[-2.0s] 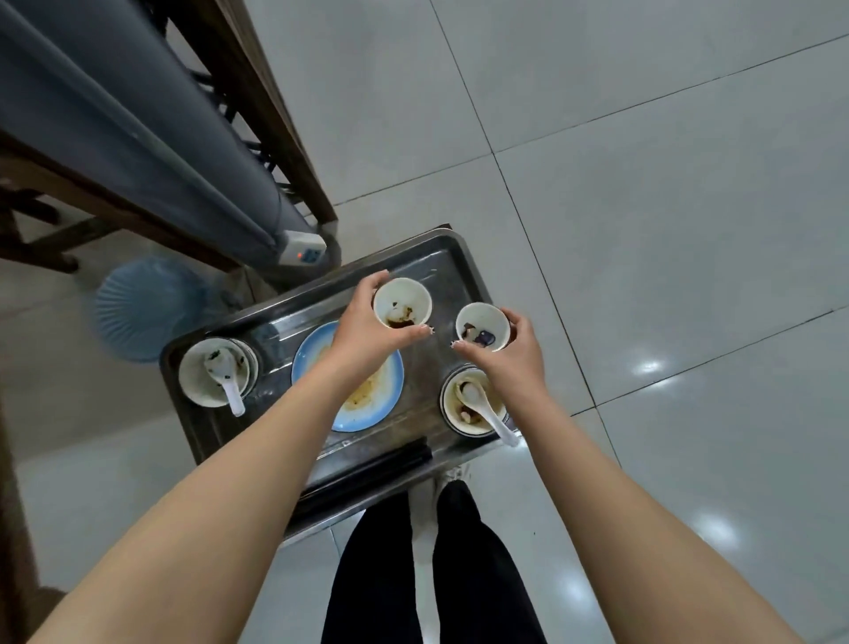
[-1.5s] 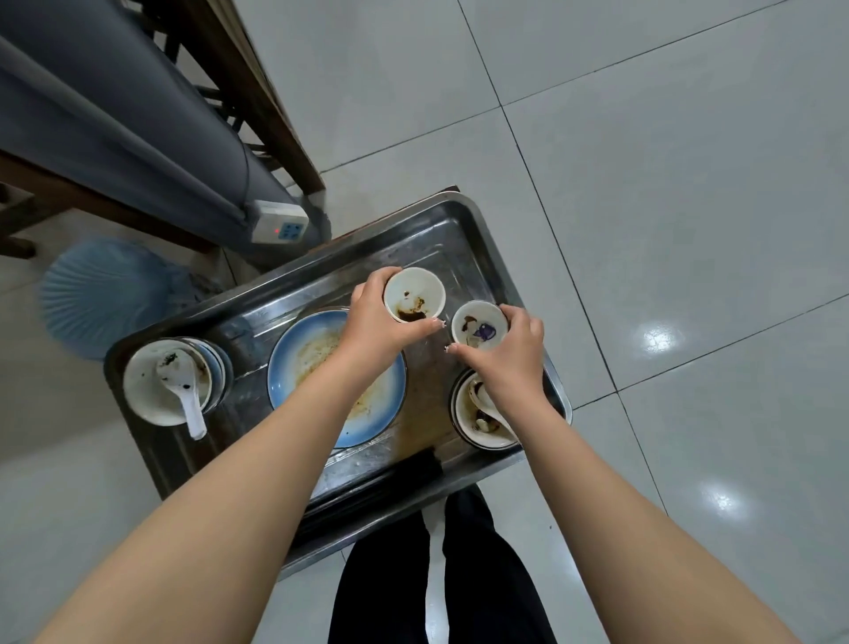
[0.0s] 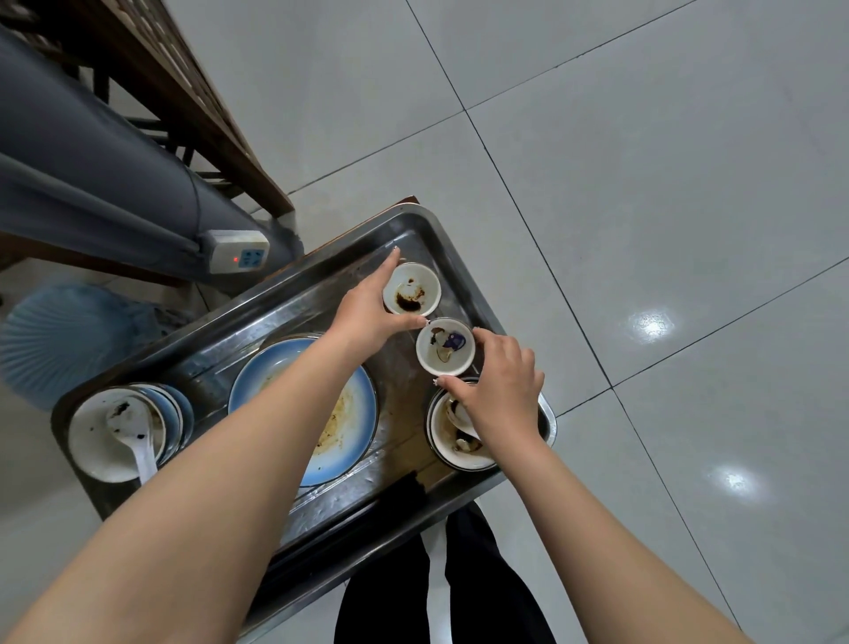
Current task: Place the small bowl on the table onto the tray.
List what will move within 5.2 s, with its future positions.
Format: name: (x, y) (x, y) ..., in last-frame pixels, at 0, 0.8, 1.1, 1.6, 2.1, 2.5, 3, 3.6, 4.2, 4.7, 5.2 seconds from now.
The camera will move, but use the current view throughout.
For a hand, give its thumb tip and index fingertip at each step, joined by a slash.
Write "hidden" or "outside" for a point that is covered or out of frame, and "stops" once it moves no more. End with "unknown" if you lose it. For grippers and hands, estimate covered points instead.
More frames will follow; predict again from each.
left hand: (424, 319)/(396, 246) (408, 312)/(375, 247) (380, 309)/(336, 243) (58, 298)/(17, 209) unknown
right hand: (439, 370)/(476, 324) (437, 364)/(479, 321) (414, 349)/(465, 301) (219, 310)/(331, 201) unknown

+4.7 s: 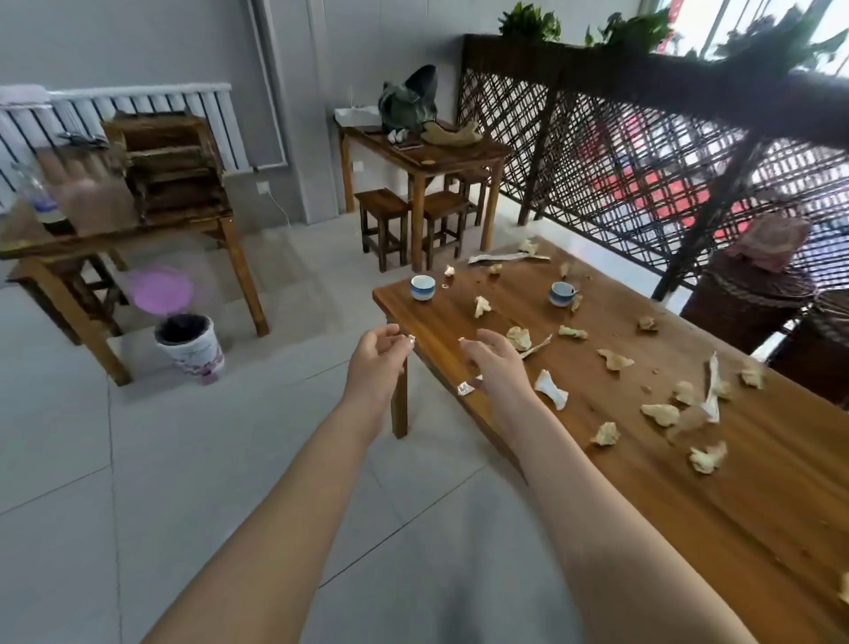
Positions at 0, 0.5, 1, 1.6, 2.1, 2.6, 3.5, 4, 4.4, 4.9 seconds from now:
small blue-and-white bowl with light residue: (422, 287) (422, 287) (422, 287) (422, 287) (426, 285) (426, 284) (490, 257) (524, 259) (534, 261) (530, 262)
left hand: (405, 332)/(398, 324) (406, 268)/(403, 265) (421, 237)/(418, 236) (422, 249)/(421, 249) (431, 287)/(429, 278) (431, 289)/(430, 277) (498, 260)/(493, 250) (533, 262)/(527, 252) (542, 263)/(537, 254) (539, 264)/(535, 256)
right hand: (461, 336)/(475, 329) (441, 280)/(458, 282) (460, 237)/(472, 244) (455, 245)/(463, 255) (456, 272)/(463, 278) (459, 272)/(469, 279) (533, 259)/(547, 267) (555, 273)/(581, 287) (551, 281)/(579, 291) (551, 285)/(580, 294)

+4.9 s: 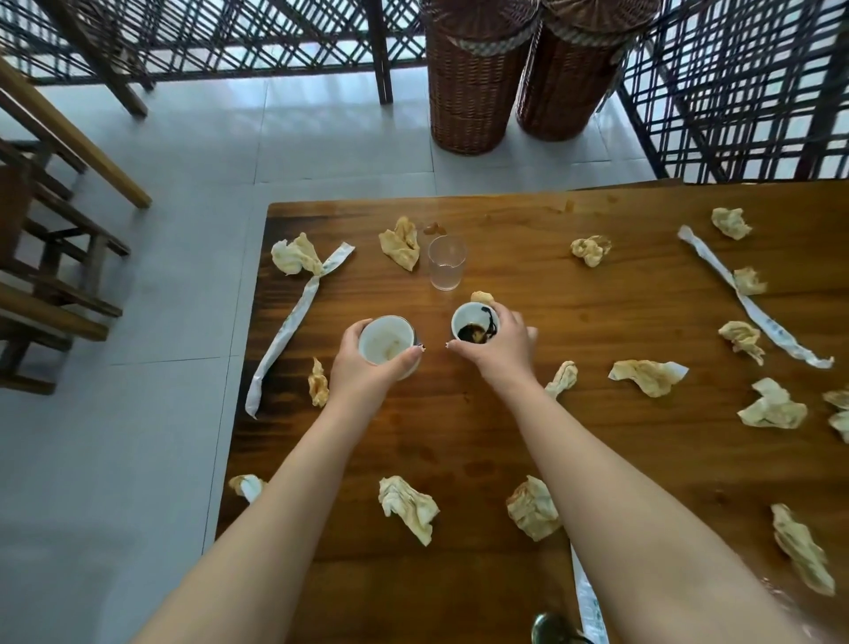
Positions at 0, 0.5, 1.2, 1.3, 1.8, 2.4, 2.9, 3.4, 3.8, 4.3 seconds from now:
small blue-and-white bowl with light residue: (387, 343) (424, 329) (635, 430) (721, 485) outside hidden hidden hidden hidden outside
small blue-and-white bowl with dark sauce: (474, 325) (529, 321) (809, 512) outside outside hidden hidden hidden hidden outside
left hand: (418, 344)/(371, 314) (461, 340)/(415, 298) (700, 476)/(650, 389) (805, 553)/(745, 444) outside unknown
right hand: (448, 335)/(490, 300) (500, 334)/(548, 297) (820, 529)/outside outside outside unknown

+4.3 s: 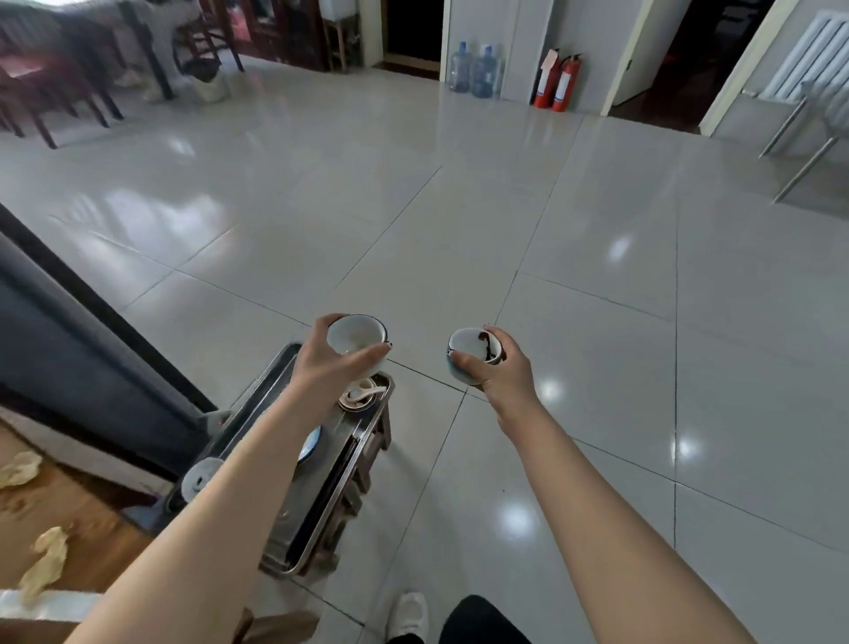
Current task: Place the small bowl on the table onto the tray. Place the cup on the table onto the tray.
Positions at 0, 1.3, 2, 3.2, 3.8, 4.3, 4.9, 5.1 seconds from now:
small blue-and-white bowl with light residue: (357, 339) (238, 453) (268, 520) (284, 526) (284, 526) (279, 520) stops
small blue-and-white bowl with dark sauce: (474, 352) (284, 411) (290, 471) (302, 488) stops
left hand: (394, 344)/(354, 318) (264, 440)/(222, 448) (288, 503)/(250, 524) (303, 514)/(259, 530) (304, 517)/(253, 531) (280, 503)/(241, 523) (184, 407)/(135, 421) (103, 377)/(34, 394)
right hand: (449, 353)/(473, 330) (280, 434)/(279, 405) (288, 494)/(285, 467) (310, 507)/(293, 481) (308, 509)/(294, 478) (298, 489)/(288, 458) (183, 395)/(173, 366) (102, 361)/(94, 341)

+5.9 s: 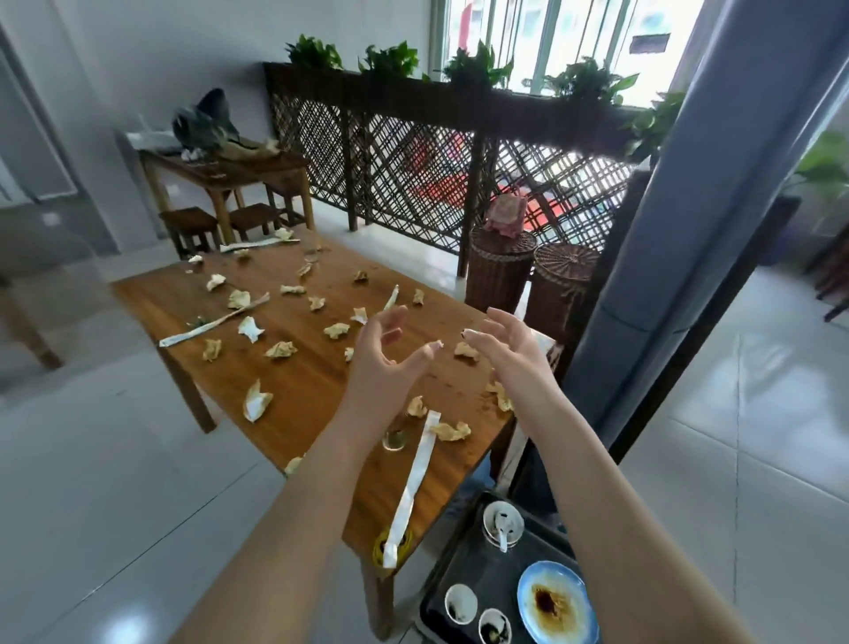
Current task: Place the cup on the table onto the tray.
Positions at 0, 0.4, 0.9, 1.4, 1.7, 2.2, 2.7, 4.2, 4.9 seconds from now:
green-tinted glass cup: hidden hidden hidden (193, 313) (193, 313) (193, 313) (193, 313) (195, 313) (226, 272)
left hand: (437, 337)/(408, 304) (247, 353)/(227, 321) (5, 344)/outside outside outside outside (58, 198)/(59, 187) (185, 250)/(197, 248) (218, 243)/(228, 242)
right hand: (463, 323)/(485, 302) (285, 347)/(321, 320) (69, 336)/(125, 308) (54, 253)/(104, 241) (44, 231)/(87, 222) (37, 211)/(75, 206) (95, 210)/(122, 206) (170, 296)/(206, 306) (212, 258)/(232, 259)

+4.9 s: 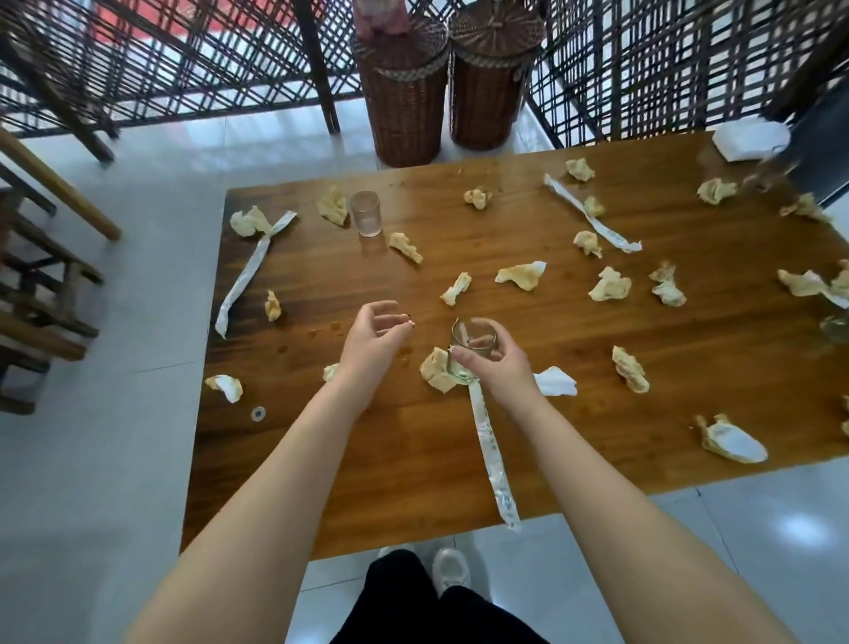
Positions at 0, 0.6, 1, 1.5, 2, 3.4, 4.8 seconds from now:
green-tinted glass cup: (471, 348) (421, 224) (416, 220) (437, 212) (608, 272) outside outside
clear ribbed glass cup: (366, 214) (366, 214) (365, 209) (376, 195) (493, 215) outside outside
left hand: (409, 317)/(398, 301) (374, 210)/(340, 210) (386, 211)/(358, 201) (394, 188)/(375, 176) (520, 204)/(500, 184) outside outside
right hand: (449, 348)/(467, 320) (398, 205)/(417, 192) (399, 204)/(413, 190) (421, 185)/(435, 182) (607, 237)/(615, 234) outside outside

